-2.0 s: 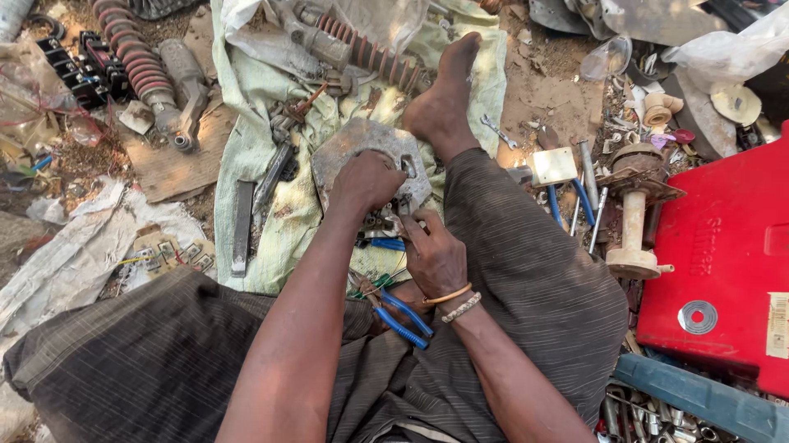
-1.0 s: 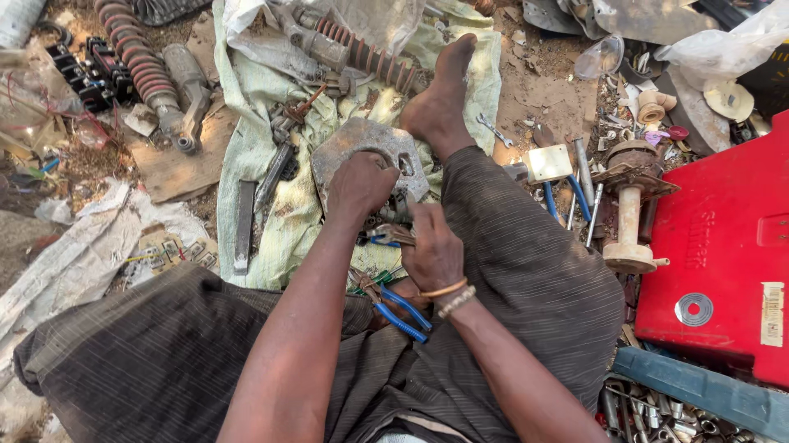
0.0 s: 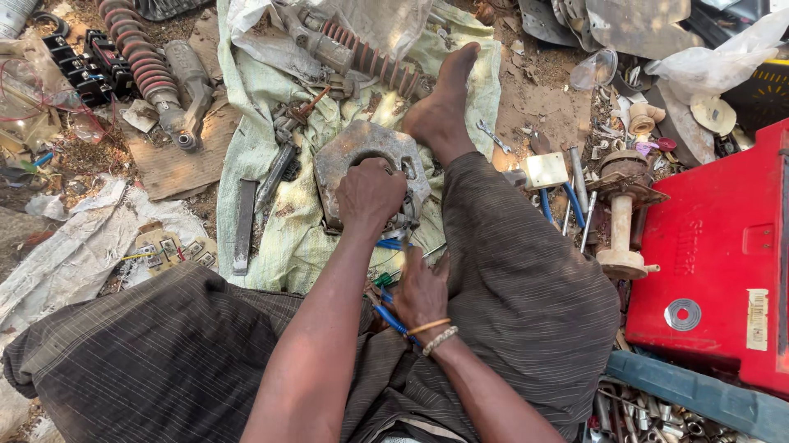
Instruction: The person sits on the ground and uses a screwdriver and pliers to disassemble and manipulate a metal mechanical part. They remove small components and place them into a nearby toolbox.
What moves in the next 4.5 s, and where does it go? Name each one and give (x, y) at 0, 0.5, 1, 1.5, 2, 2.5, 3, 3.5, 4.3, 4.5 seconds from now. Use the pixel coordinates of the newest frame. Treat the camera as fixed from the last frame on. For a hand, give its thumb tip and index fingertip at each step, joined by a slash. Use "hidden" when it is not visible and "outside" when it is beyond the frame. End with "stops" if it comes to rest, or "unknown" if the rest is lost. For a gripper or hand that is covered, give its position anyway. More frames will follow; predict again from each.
L-shaped metal socket wrench: (408, 224) (409, 199) stops
left hand: (394, 174)/(389, 177) (394, 166)/(392, 166) (395, 165)/(391, 162) (397, 166)/(394, 165) (397, 164)/(393, 165) (396, 163)/(394, 164) stops
right hand: (407, 268)/(410, 233) (418, 229)/(410, 208) (417, 225)/(412, 208) (416, 219)/(413, 206) (417, 217)/(412, 203) (412, 215)/(410, 203) (417, 213)/(414, 207) (422, 223)/(415, 197) (415, 215)/(410, 206) (426, 220)/(419, 191)

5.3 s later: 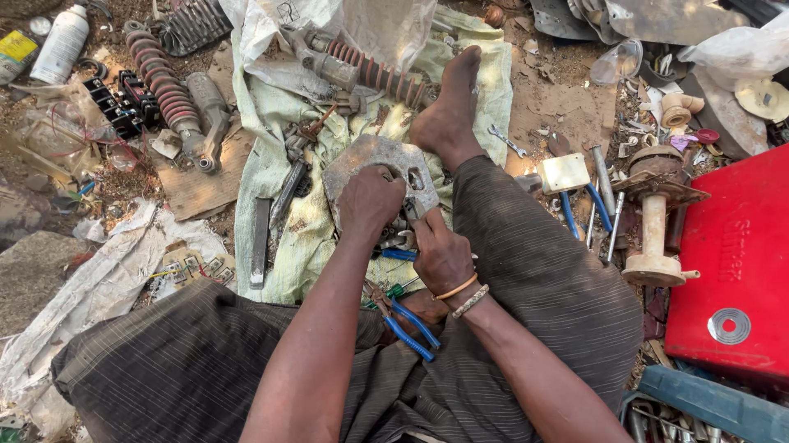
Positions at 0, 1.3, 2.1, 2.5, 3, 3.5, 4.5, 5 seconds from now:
grey metal carburetor: (394, 221) (394, 222) (398, 216) (400, 214) (399, 216) (400, 217) (392, 206) (392, 206)
L-shaped metal socket wrench: (411, 212) (411, 213) (445, 254) (431, 234) (438, 233) (477, 252) hidden hidden
left hand: (397, 180)/(394, 176) (393, 182)/(392, 179) (393, 181)/(394, 184) (397, 179)/(395, 176) (396, 185)/(398, 181) (401, 175)/(383, 169) (304, 242)/(300, 235) (340, 214)/(332, 210)
right hand: (420, 232)/(415, 223) (427, 235)/(416, 221) (439, 263)/(450, 239) (415, 227)/(424, 229) (425, 232)/(435, 244) (489, 209)/(468, 212) (443, 124)/(486, 65) (508, 343)/(513, 336)

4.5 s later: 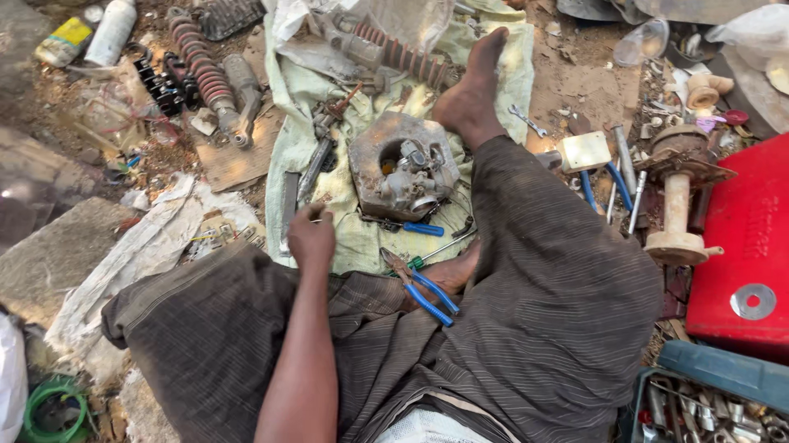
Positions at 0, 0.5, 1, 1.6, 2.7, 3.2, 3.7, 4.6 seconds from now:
green-handled screwdriver: (423, 258) (423, 258) (423, 258) (405, 256) (463, 143) (436, 137) (412, 142) (437, 163)
blue-handled pliers: (418, 285) (418, 285) (418, 285) (404, 281) (388, 242) stops
left hand: (326, 216)/(323, 210) (361, 187)/(353, 184) (359, 191)/(351, 181) (357, 193)/(355, 180) (421, 186)/(426, 176) (418, 191)/(423, 182) (416, 231)/(422, 164) (424, 231)/(427, 171)
right hand: (458, 104)/(500, 45) (520, 300)/(525, 294) (434, 250)/(432, 236) (415, 277)/(409, 253) (473, 159)/(553, 104) (445, 154)/(483, 99) (459, 116)/(465, 130) (504, 132)/(476, 156)

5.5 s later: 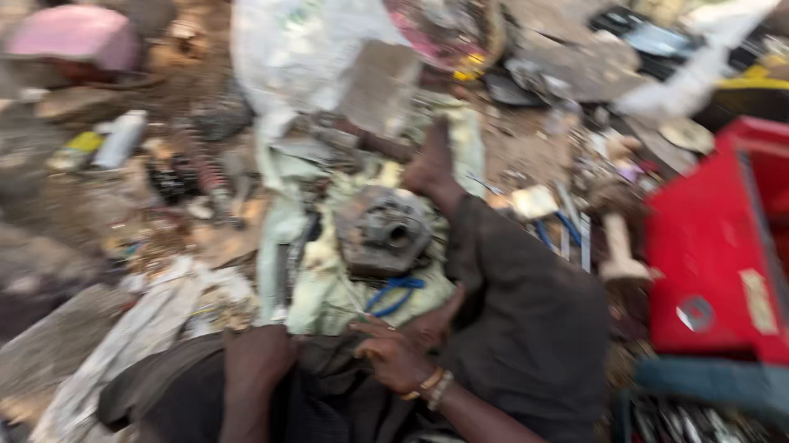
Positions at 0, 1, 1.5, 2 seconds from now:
right hand: (364, 354)/(357, 354) outside/(509, 425) outside outside

